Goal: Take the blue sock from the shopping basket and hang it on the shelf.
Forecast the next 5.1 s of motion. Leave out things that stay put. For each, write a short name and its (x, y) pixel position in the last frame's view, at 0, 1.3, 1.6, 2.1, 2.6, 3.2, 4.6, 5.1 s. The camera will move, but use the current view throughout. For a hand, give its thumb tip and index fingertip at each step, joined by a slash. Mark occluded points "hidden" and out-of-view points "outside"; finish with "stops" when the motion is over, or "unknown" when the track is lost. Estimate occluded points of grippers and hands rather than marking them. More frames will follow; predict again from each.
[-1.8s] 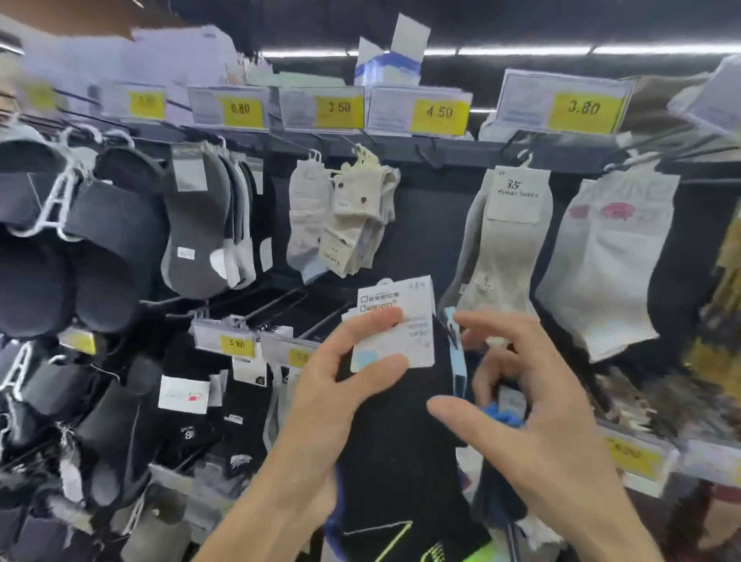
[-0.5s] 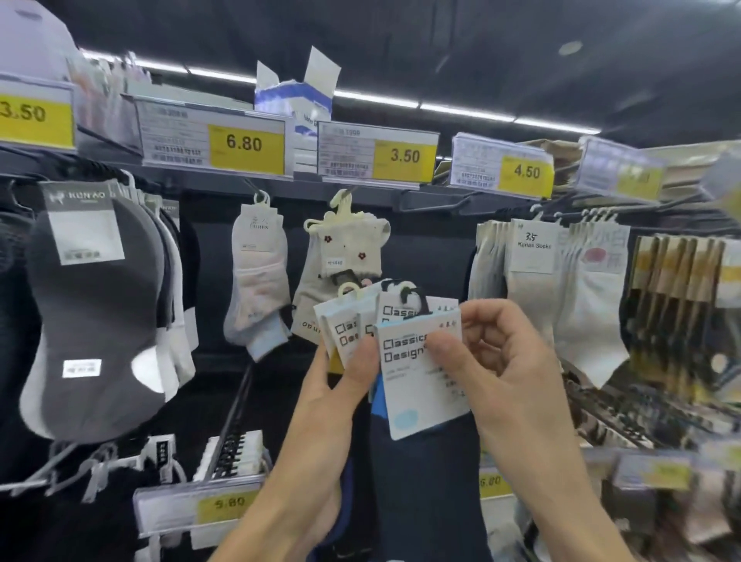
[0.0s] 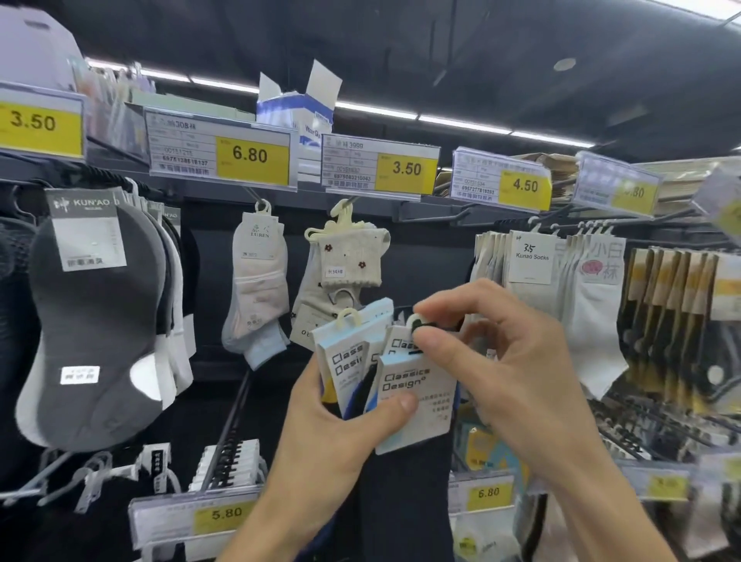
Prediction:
navy sock with light blue heel: (405, 487) (414, 488) (460, 410) (424, 316) (410, 301) (414, 295) (414, 295) hidden
black sock with neon green marks: hidden (353, 500) (393, 448) hidden hidden hidden hidden hidden
blue sock with orange trim: hidden (332, 494) (334, 490) (340, 496) (346, 491) (376, 472) (437, 331) (431, 274)
blue sock with orange trim: hidden hidden hidden hidden hidden hidden (366, 472) (409, 435)
left hand: (420, 403)/(398, 342) (402, 376)/(389, 338) (342, 358)/(348, 331) (352, 385)/(353, 349) (361, 371)/(368, 350) (351, 335)/(377, 325) (379, 378)/(387, 348) (401, 378)/(410, 353)
right hand: (412, 334)/(414, 317) (434, 316)/(428, 332) (489, 250)/(484, 262) (445, 213)/(440, 219) (452, 234)/(445, 221) (405, 361)/(411, 326) (445, 255)/(464, 223) (439, 321)/(440, 282)

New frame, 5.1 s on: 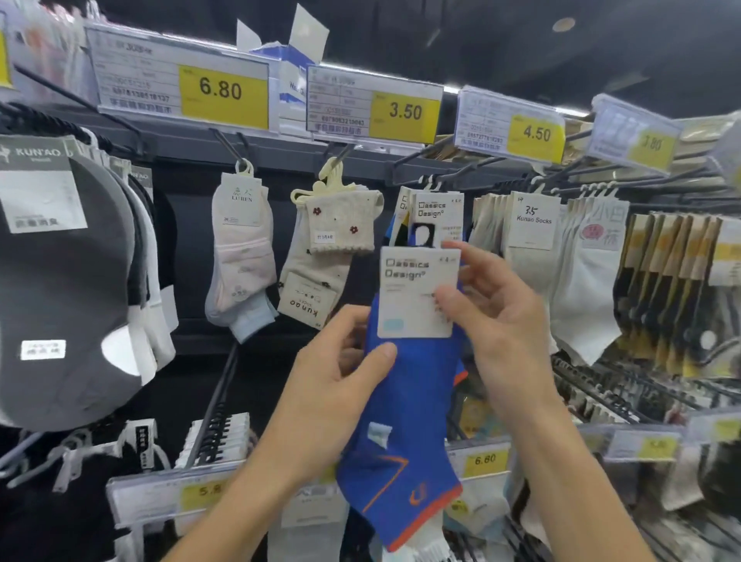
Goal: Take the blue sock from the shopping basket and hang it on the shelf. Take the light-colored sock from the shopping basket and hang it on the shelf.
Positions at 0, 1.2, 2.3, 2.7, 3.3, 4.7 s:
left hand: (398, 346)/(408, 320) outside outside outside outside outside
right hand: (439, 286)/(441, 243) outside outside outside outside outside

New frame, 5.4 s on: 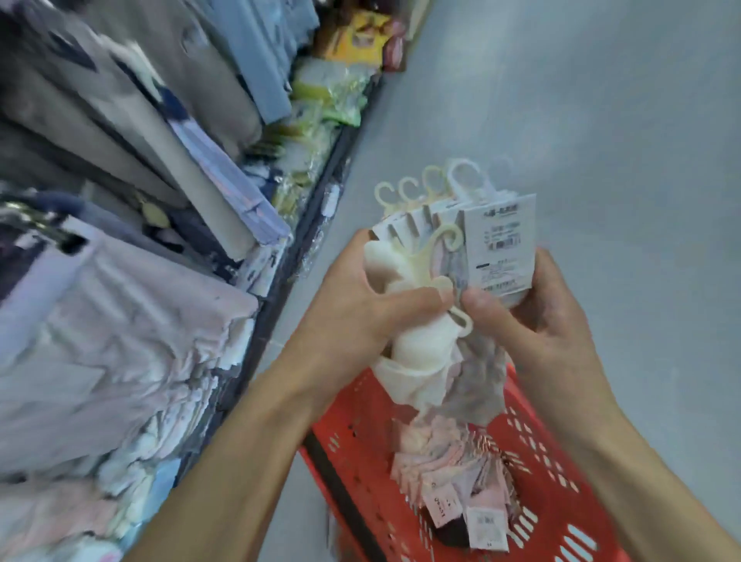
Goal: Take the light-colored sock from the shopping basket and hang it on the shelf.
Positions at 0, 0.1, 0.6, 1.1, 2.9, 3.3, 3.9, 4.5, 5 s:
pink and grey ankle socks: (477, 348) (521, 246) hidden hidden hidden hidden hidden hidden hidden
white folded Kunao sock: (415, 336) (383, 254) hidden hidden hidden hidden hidden hidden hidden
left hand: (443, 300)/(421, 245) (438, 174)/(385, 92) unknown
right hand: (464, 295)/(477, 255) (477, 159)/(483, 76) unknown

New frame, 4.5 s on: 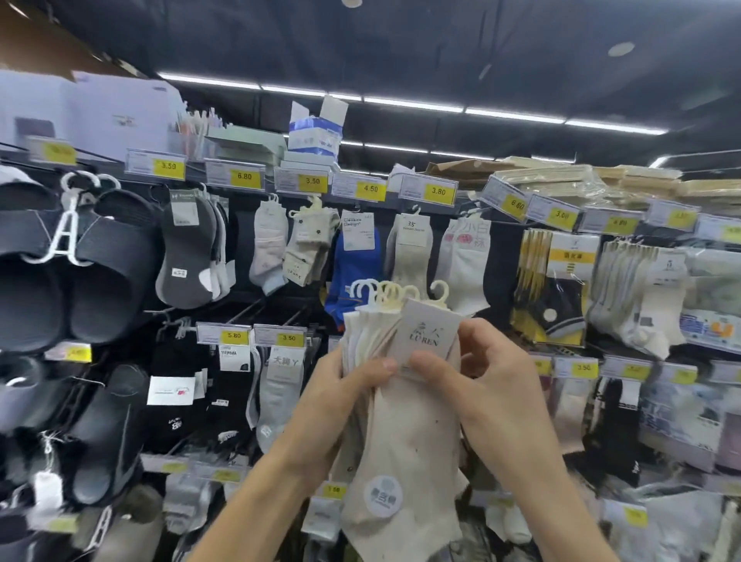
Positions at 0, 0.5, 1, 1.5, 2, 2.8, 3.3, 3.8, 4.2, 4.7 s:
beige ankle sock: (408, 446) (348, 378) (267, 326) (274, 250) (261, 230) (218, 212) hidden hidden hidden hidden
cream crew sock: hidden (316, 350) (232, 321) (192, 283) (188, 278) (206, 274) (257, 225) (216, 212) stops
pink and grey ankle socks: hidden hidden hidden (210, 317) (205, 313) (188, 283) (203, 289) (200, 290) (211, 288) (220, 279)
left hand: (396, 357)/(413, 337) (314, 311)/(336, 308) (242, 266)/(250, 268) (196, 246)/(212, 251) (194, 244)/(212, 247) (199, 236)/(213, 233) (201, 247)/(213, 246) (202, 246)/(213, 239) (200, 235)/(222, 237) (197, 244)/(201, 254)
right hand: (410, 355)/(427, 329) (369, 312)/(362, 302) (274, 283)/(274, 278) (279, 214)/(278, 203) (268, 222)/(268, 209) (222, 240)/(228, 230) (264, 204)/(278, 190) (211, 240)/(213, 227) (226, 246)/(230, 230) (246, 237)/(243, 227)

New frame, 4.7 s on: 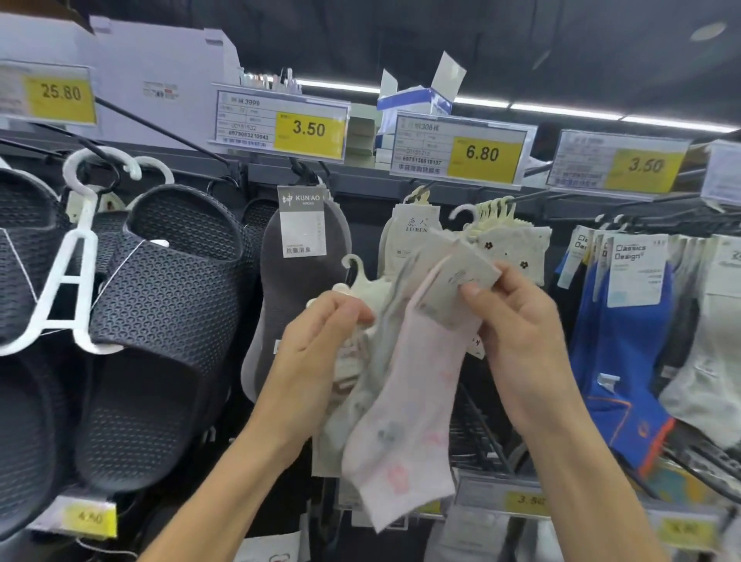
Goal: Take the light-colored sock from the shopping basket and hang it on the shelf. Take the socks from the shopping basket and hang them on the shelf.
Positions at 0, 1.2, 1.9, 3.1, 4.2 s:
pink and grey ankle socks: (408, 388) (424, 239) (424, 239) hidden hidden
white folded Kunao sock: (353, 348) (394, 352) (497, 273) hidden hidden
left hand: (360, 309)/(375, 334) (401, 324)/(381, 275) (451, 400)/(454, 382) unknown
right hand: (462, 291)/(453, 270) (445, 268)/(431, 242) (535, 222)/(540, 198) unknown

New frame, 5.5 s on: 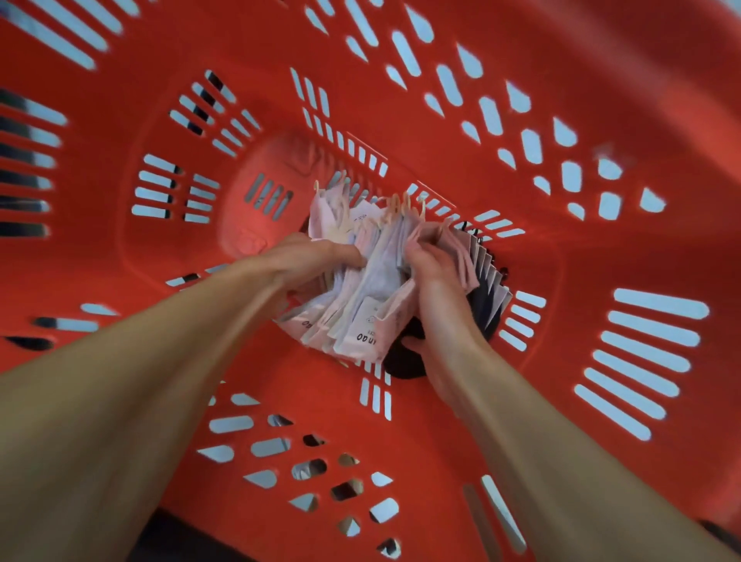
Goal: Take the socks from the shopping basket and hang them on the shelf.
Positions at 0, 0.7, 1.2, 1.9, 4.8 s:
bunch of pastel socks: (368, 278) (337, 292) (357, 280) (352, 278) hidden
left hand: (370, 265)/(346, 272) (347, 268)/(343, 261) (379, 269)/(361, 275) (392, 251)/(385, 289) unknown
right hand: (400, 246)/(400, 237) (389, 233)/(385, 250) (404, 250)/(408, 289) (376, 273)/(379, 267) unknown

